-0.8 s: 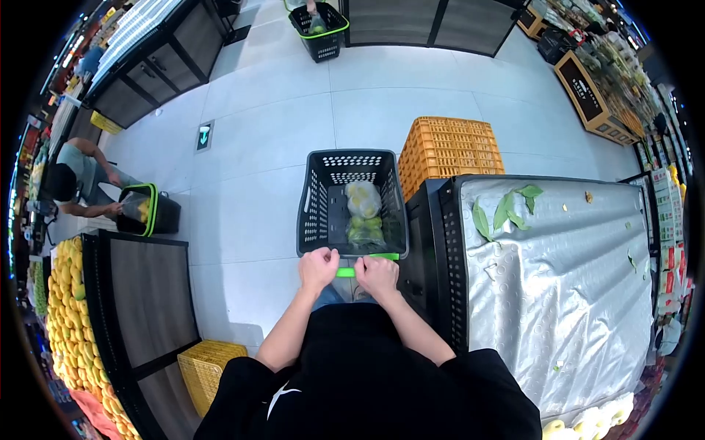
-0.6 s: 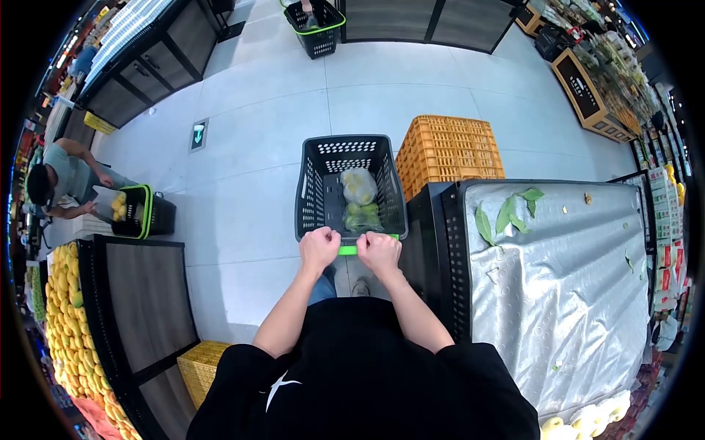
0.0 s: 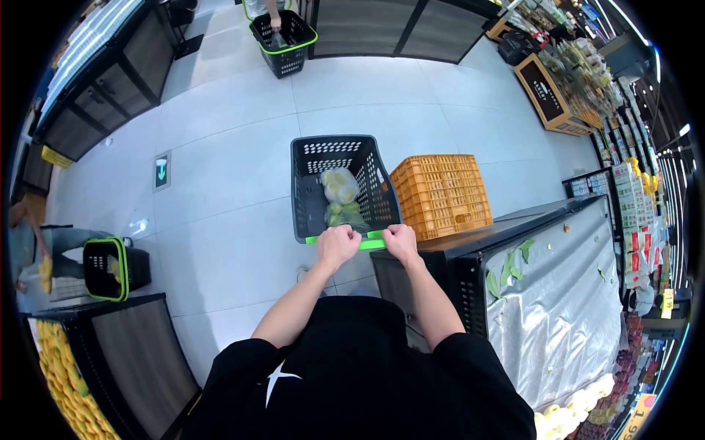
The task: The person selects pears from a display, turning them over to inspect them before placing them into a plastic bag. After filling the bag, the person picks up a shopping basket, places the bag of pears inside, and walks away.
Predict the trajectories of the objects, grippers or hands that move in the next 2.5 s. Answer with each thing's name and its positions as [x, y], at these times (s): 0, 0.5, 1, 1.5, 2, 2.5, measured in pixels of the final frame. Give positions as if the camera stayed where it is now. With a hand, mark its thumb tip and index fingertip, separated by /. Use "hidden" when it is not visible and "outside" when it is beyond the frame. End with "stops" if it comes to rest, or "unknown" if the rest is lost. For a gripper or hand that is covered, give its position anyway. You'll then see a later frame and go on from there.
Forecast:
black shopping basket with green handle: [343, 190] [347, 132] [385, 98] [417, 87] [443, 74] [465, 77]
left hand: [356, 234]/[350, 238] [341, 162]/[335, 167] [340, 103]/[338, 107] [371, 72]/[371, 74] [416, 63]/[414, 66] [446, 69]/[442, 70]
right hand: [385, 230]/[388, 236] [372, 169]/[371, 177] [367, 124]/[363, 132] [387, 91]/[383, 97] [425, 80]/[422, 82] [452, 86]/[448, 87]

